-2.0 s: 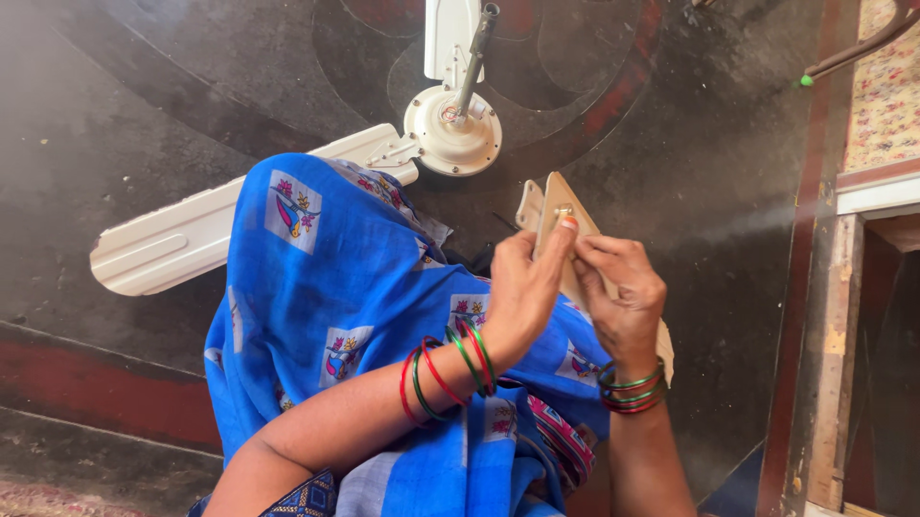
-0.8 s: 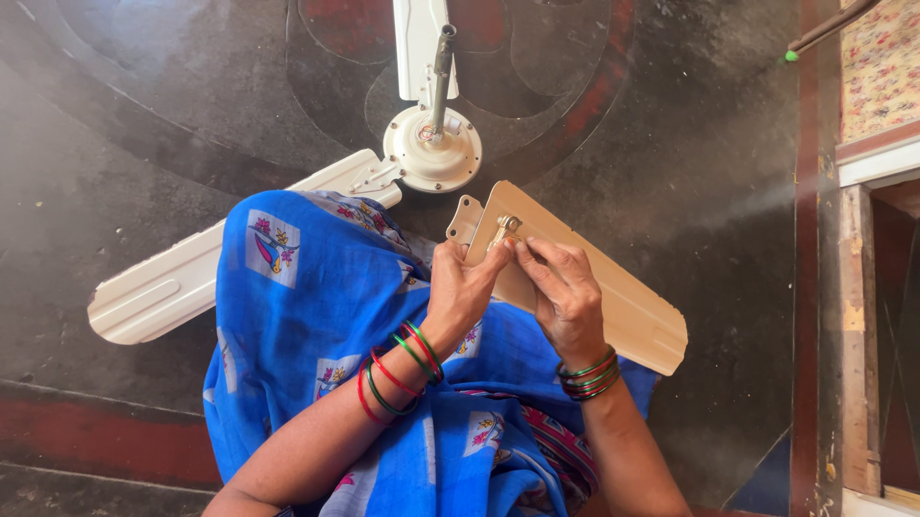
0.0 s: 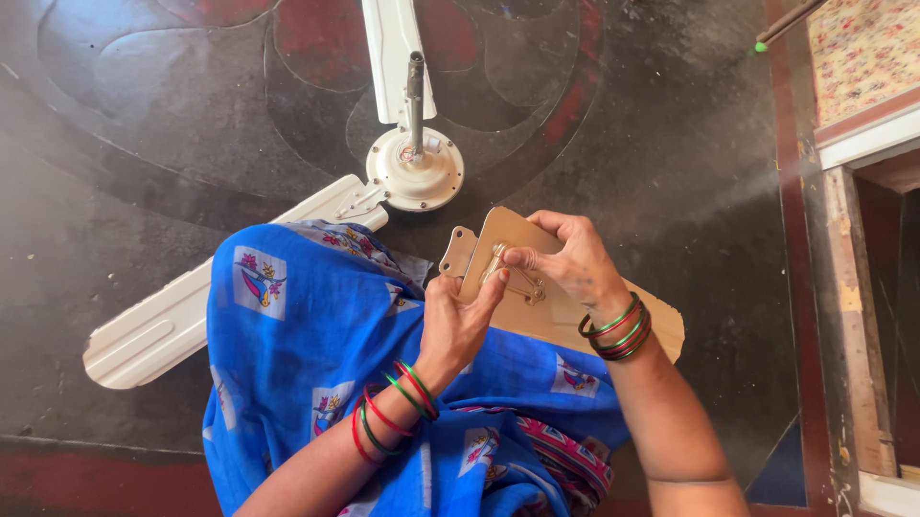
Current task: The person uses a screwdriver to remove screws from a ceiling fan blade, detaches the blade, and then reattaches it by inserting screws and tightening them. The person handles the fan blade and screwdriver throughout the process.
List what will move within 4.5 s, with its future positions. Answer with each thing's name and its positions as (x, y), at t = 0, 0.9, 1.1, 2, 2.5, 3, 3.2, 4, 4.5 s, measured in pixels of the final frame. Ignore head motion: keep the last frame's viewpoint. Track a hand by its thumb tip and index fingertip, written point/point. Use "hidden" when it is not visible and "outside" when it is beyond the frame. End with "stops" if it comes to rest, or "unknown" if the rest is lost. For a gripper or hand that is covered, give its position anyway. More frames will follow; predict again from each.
cream fan blade with bracket: (563, 299) (554, 311) (545, 319) (578, 350) (601, 366) (594, 363) (657, 333) (566, 308) (586, 301)
left hand: (503, 274)/(503, 280) (494, 275)/(485, 283) (490, 278)/(478, 296) (530, 328)/(530, 305) (558, 388)/(562, 358) (562, 380)/(544, 346) (556, 308)/(525, 284) (476, 287)/(478, 288) (487, 275)/(487, 276)
right hand: (506, 258)/(511, 241) (494, 258)/(504, 254) (506, 284)/(498, 246) (546, 331)/(547, 306) (584, 387)/(577, 350) (582, 384)/(589, 354) (614, 357)/(622, 317) (492, 339)/(490, 286) (522, 316)/(508, 266)

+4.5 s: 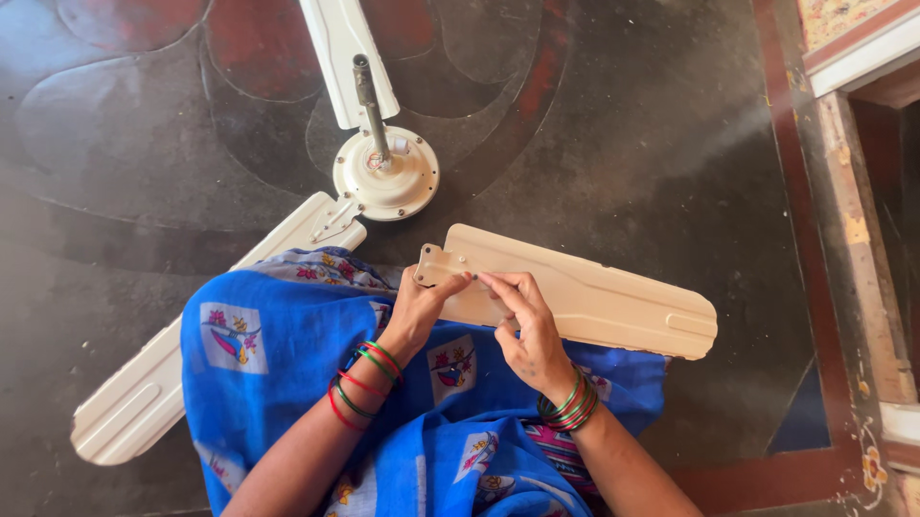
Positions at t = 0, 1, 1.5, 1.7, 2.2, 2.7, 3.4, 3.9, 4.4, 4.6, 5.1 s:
cream fan blade with bracket: (572, 294) (574, 317) (579, 313) (583, 311) (584, 301) stops
orange-handled screwdriver: (498, 247) (498, 247) (529, 194) (547, 166) (576, 280) (574, 270) (532, 261) (525, 260) (504, 265) stops
left hand: (464, 279)/(466, 278) (470, 299)/(450, 300) (476, 295)/(460, 298) (477, 291)/(453, 290) (479, 279)/(458, 273) (481, 273)/(479, 272) (471, 265)/(476, 274) (471, 266)/(477, 274) stops
right hand: (506, 323)/(482, 273) (515, 223)/(517, 215) (518, 209)/(519, 207) (560, 186)/(552, 168) (594, 294)/(590, 272) (590, 270)/(618, 229) (546, 269)/(562, 234) (541, 268)/(551, 233) (509, 272)/(514, 248) (495, 266)/(508, 239) (503, 263)/(517, 236)

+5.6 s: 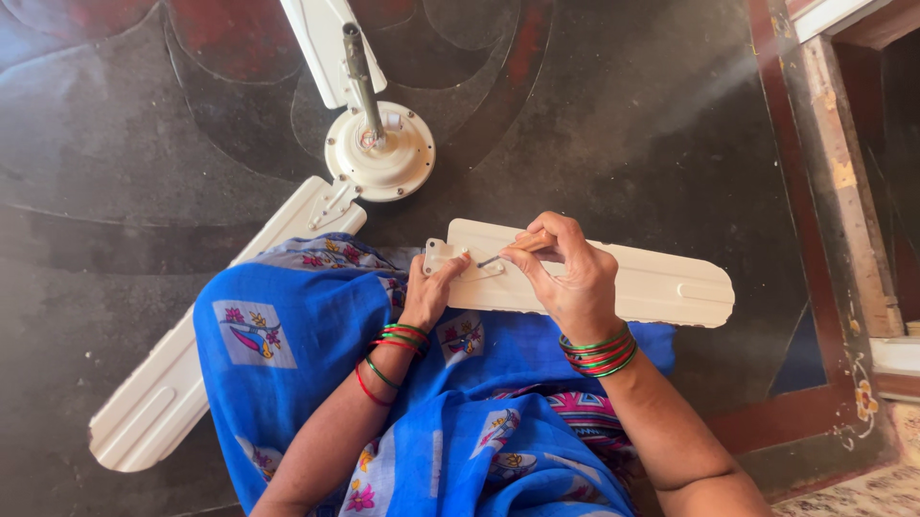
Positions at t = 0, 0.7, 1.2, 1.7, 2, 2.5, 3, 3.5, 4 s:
orange-handled screwdriver: (515, 250) (530, 257) (527, 259) (523, 260) (533, 262) (522, 260) (523, 263) (519, 254) (516, 257)
right hand: (506, 248)/(534, 226) (535, 257)/(544, 237) (526, 253)/(539, 235) (517, 251)/(539, 246) (543, 273)/(535, 239) (516, 250)/(521, 240) (523, 264)/(536, 252) (512, 245)/(535, 236) (508, 258)/(521, 243)

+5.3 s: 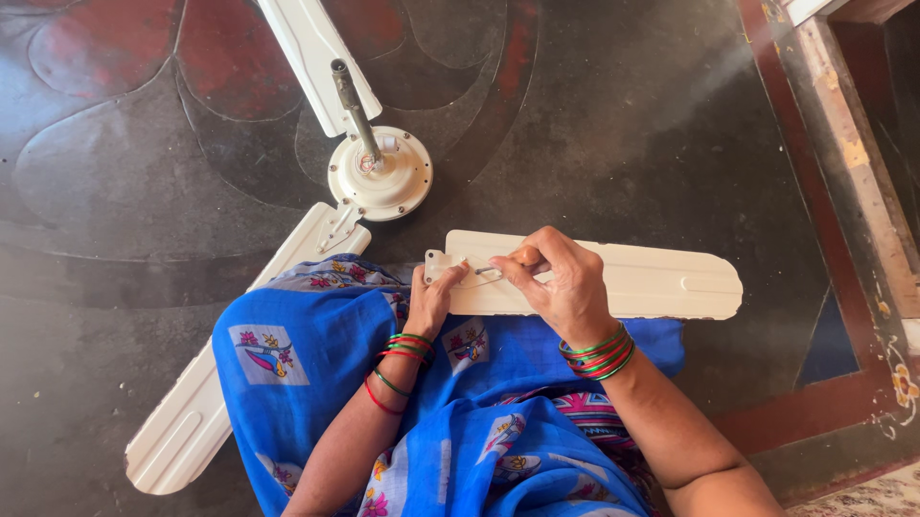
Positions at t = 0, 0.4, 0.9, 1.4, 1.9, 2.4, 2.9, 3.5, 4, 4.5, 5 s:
orange-handled screwdriver: (507, 264) (510, 262) (510, 261) (504, 258) (508, 254) (507, 262) (550, 239) (567, 279) (562, 282) (564, 268) (574, 280)
left hand: (460, 266)/(463, 273) (464, 267)/(461, 268) (462, 266)/(458, 269) (462, 267)/(458, 267) (463, 268)/(463, 272) (462, 268)/(462, 270) (462, 267)/(461, 269) (470, 265)/(465, 267) (469, 279)/(474, 271) stops
right hand: (496, 259)/(524, 257) (503, 255)/(507, 218) (511, 265)/(516, 245) (494, 246)/(521, 257) (514, 246)/(505, 220) (498, 250)/(521, 252) (579, 208)/(588, 218) (489, 273)/(488, 267) (485, 271)/(490, 267) (491, 277)/(494, 270) (492, 275)/(502, 264)

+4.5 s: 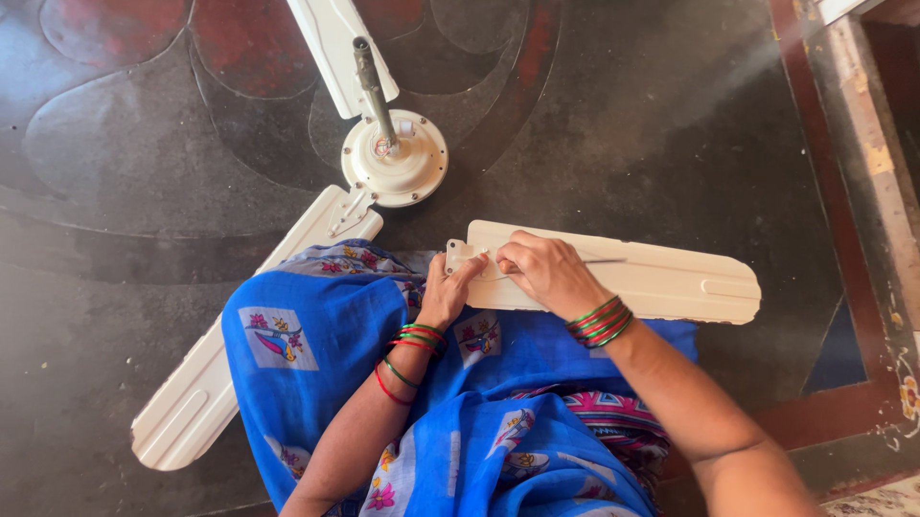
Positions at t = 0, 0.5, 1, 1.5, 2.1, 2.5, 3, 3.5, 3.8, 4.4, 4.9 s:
orange-handled screwdriver: (578, 261) (587, 275) (560, 253) (543, 248) (534, 250) (531, 255) (533, 254) (534, 249) (533, 250) stops
left hand: (476, 274)/(485, 260) (478, 274)/(485, 263) (483, 257)/(468, 258) stops
right hand: (502, 267)/(505, 261) (503, 266)/(515, 255) (563, 254)/(571, 225) (554, 246)/(564, 221) (548, 252)/(548, 228) (546, 265)/(535, 251) (545, 259)/(537, 239) (554, 255)/(543, 235) (553, 255)/(540, 237) (552, 259)/(541, 239) (537, 255)/(539, 234)

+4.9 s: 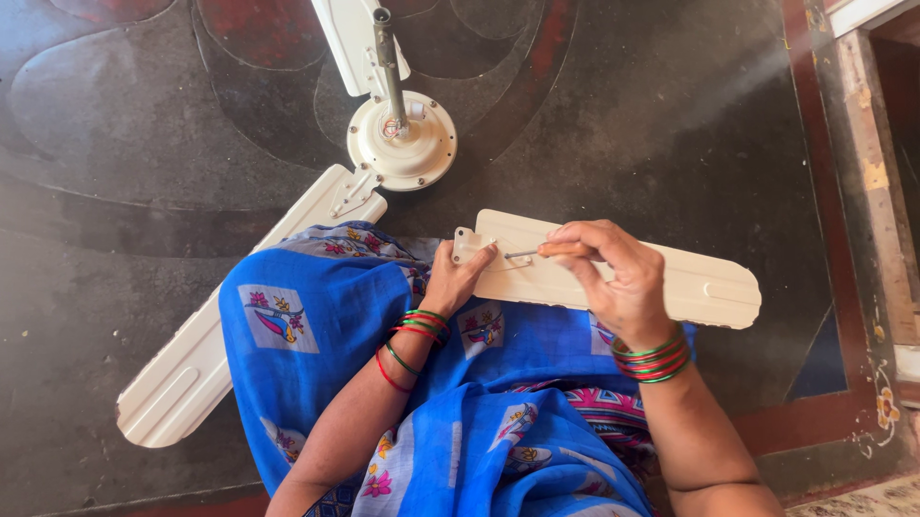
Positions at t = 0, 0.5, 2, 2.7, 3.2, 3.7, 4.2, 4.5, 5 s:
right hand: (555, 253)/(560, 232) (535, 235)/(552, 221) (563, 244)/(559, 223) (550, 227)/(558, 216) (563, 253)/(575, 243) (535, 237)/(570, 244) (550, 252)/(544, 230) (556, 244)/(564, 228) (545, 235)/(568, 201)

